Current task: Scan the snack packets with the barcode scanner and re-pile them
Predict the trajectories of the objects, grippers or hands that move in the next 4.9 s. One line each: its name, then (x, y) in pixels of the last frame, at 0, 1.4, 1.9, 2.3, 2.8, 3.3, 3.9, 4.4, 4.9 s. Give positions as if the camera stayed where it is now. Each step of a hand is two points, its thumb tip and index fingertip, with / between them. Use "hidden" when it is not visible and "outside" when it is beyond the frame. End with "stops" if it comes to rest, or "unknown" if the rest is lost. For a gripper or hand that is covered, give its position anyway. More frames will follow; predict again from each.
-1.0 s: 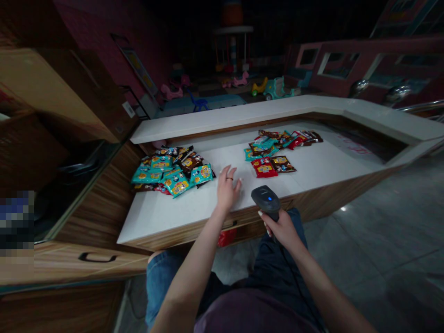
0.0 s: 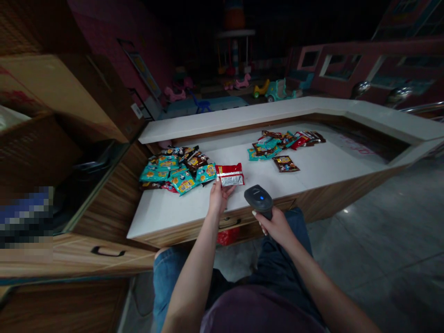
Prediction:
black barcode scanner: (259, 198) (261, 199) (288, 194) (289, 194) (263, 197) (250, 195) (250, 195) (258, 199) (270, 194)
red snack packet: (230, 175) (185, 169) stops
brown snack packet: (285, 164) (285, 164) (285, 164) (280, 167) (232, 177) (233, 177) (233, 177) (173, 161) (173, 163)
left hand: (219, 177)/(224, 177) (191, 175)/(184, 165) (280, 174)/(282, 159) (275, 174)/(279, 167) (222, 178)/(223, 178) (223, 181)/(224, 176) (224, 182)/(225, 176) (178, 165)/(175, 160) (239, 157)/(236, 148)
right hand: (252, 213)/(259, 215) (255, 213)/(261, 218) (280, 204)/(286, 214) (280, 204)/(287, 215) (256, 211)/(262, 216) (245, 211)/(252, 214) (245, 211)/(252, 214) (252, 213)/(259, 218) (263, 205)/(268, 211)

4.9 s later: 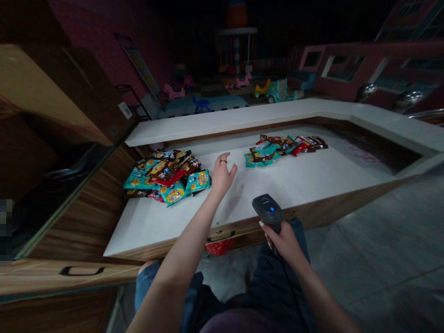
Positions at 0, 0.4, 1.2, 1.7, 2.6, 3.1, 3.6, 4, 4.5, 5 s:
black barcode scanner: (268, 209) (285, 211) (250, 215) (248, 216) (253, 215) (260, 213) (267, 211) (264, 214) (256, 214) (259, 214)
teal snack packet: (267, 150) (267, 149) (234, 190) (234, 189) (164, 164) stops
brown snack packet: hidden hidden (258, 157) (258, 157) (258, 157) (261, 154) (255, 167) (243, 172) (230, 183) (230, 183)
teal snack packet: (252, 160) (252, 160) (252, 160) (252, 160) (252, 160) (255, 160) (250, 175) (248, 183) stops
left hand: (235, 165)/(231, 154) (274, 153)/(260, 144) (240, 204)/(226, 183) (237, 204)/(226, 184) (187, 171)/(168, 160) (259, 167)/(258, 152) (255, 182)/(256, 167) (241, 177)/(238, 172) (219, 187)/(222, 188) (219, 186)/(221, 188)
right hand: (259, 223)/(265, 228) (274, 221)/(281, 231) (245, 233)/(250, 234) (242, 233)/(249, 236) (246, 231)/(254, 235) unknown

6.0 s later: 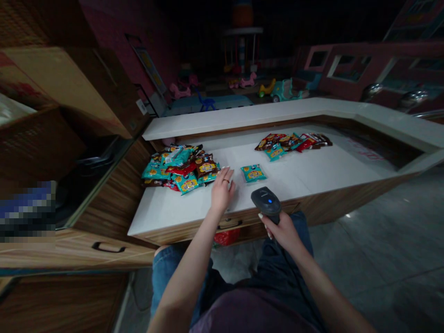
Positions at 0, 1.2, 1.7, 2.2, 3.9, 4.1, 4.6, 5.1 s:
black barcode scanner: (266, 201) (265, 201) (266, 201) (262, 202) (283, 198) (280, 199) (266, 202) (266, 200)
teal snack packet: (253, 172) (236, 175) (235, 175) (200, 157) (204, 161) stops
teal snack packet: (275, 152) (275, 152) (275, 152) (275, 152) (271, 171) (267, 172) (239, 177) (240, 179)
brown snack packet: (267, 143) (267, 143) (267, 143) (267, 143) (262, 163) (260, 166) (259, 172) (259, 172)
left hand: (232, 182)/(233, 170) (233, 177)/(231, 175) (232, 178)/(231, 177) (203, 167)/(204, 153) (267, 180)/(269, 169) (263, 182)/(262, 174) (236, 182)/(232, 179) (238, 184)/(232, 179)
right hand: (260, 216)/(265, 220) (259, 216)/(265, 220) (259, 216)/(265, 221) (256, 216)/(262, 221) (275, 208)/(282, 218) (272, 210)/(278, 218) (260, 216)/(266, 221) (260, 214)/(266, 219)

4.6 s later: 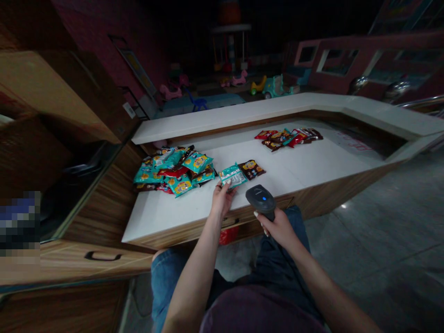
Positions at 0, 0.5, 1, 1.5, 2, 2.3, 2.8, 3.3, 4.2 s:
black barcode scanner: (260, 199) (260, 197) (263, 196) (269, 196) (266, 195) (265, 195) (259, 192) (264, 195) (295, 179)
teal snack packet: (232, 176) (233, 178) (235, 163) (222, 165) (222, 165) (222, 165) (222, 165) (222, 165) hidden
brown snack packet: (252, 169) (252, 169) (252, 169) (253, 169) (244, 166) (241, 173) (246, 173) (236, 169) (225, 161)
left hand: (230, 181)/(226, 179) (232, 183)/(226, 178) (235, 175)/(233, 166) (247, 172)/(246, 163) (237, 168)/(238, 166) (238, 176)/(235, 172) (244, 179)/(242, 175) (236, 174)/(235, 165) (257, 157)/(255, 146)

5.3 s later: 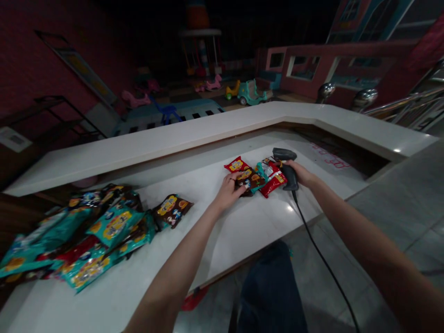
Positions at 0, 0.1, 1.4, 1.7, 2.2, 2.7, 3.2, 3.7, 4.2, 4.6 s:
black barcode scanner: (286, 161) (287, 172) (276, 306) (210, 320) (199, 315) (199, 321) (218, 321) (231, 322) (234, 317) (215, 313)
brown snack packet: (244, 186) (243, 200) (181, 256) (181, 263) (179, 273) (180, 274) (158, 234) (150, 214) stops
brown snack packet: (248, 176) (248, 191) (220, 274) (220, 274) (220, 274) (220, 274) (220, 274) (220, 274) (213, 271) (181, 255)
red snack packet: (237, 166) (237, 176) (228, 211) stops
teal snack packet: (262, 175) (262, 187) (254, 234) stops
bunch of red and brown snack packets: (273, 177) (276, 190) (277, 235) stops
left hand: (244, 186)/(243, 174) (243, 201)/(243, 186) (171, 265)/(183, 249) (169, 272)/(181, 260) (171, 277)/(182, 259) (172, 275)/(182, 261) (168, 244)/(174, 222) (191, 228)/(184, 204) (218, 271)/(215, 249) (170, 250)/(179, 244)
right hand: (281, 162)/(276, 165) (282, 175)/(276, 177) outside/(257, 316) outside outside outside outside outside outside outside

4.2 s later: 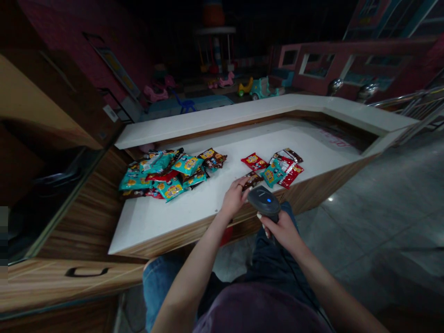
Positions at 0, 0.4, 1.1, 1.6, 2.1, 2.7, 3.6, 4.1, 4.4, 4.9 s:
black barcode scanner: (264, 201) (252, 201) (257, 200) (262, 200) (266, 200) (260, 198) (252, 196) (256, 200) (267, 200) (277, 202)
brown snack packet: (252, 179) (230, 176) (228, 173) (206, 152) (210, 153) stops
red snack packet: (255, 162) (255, 162) (255, 162) (255, 162) (255, 162) (232, 175) (228, 176) (188, 154) stops
left hand: (250, 190)/(248, 178) (220, 178)/(222, 179) (219, 176)/(220, 175) (214, 160)/(213, 153) (254, 172)/(256, 162) (222, 177)/(226, 177) (217, 181)/(221, 177) (188, 162)/(189, 155) (220, 170)/(220, 159) (273, 181)/(272, 169)
right hand: (257, 216)/(262, 223) (248, 215)/(253, 219) (252, 214)/(258, 219) (257, 215)/(263, 220) (261, 214)/(265, 218) (254, 212)/(259, 218) (248, 210)/(253, 214) (251, 215)/(258, 220) (259, 213)/(266, 220) (268, 213)/(273, 220)

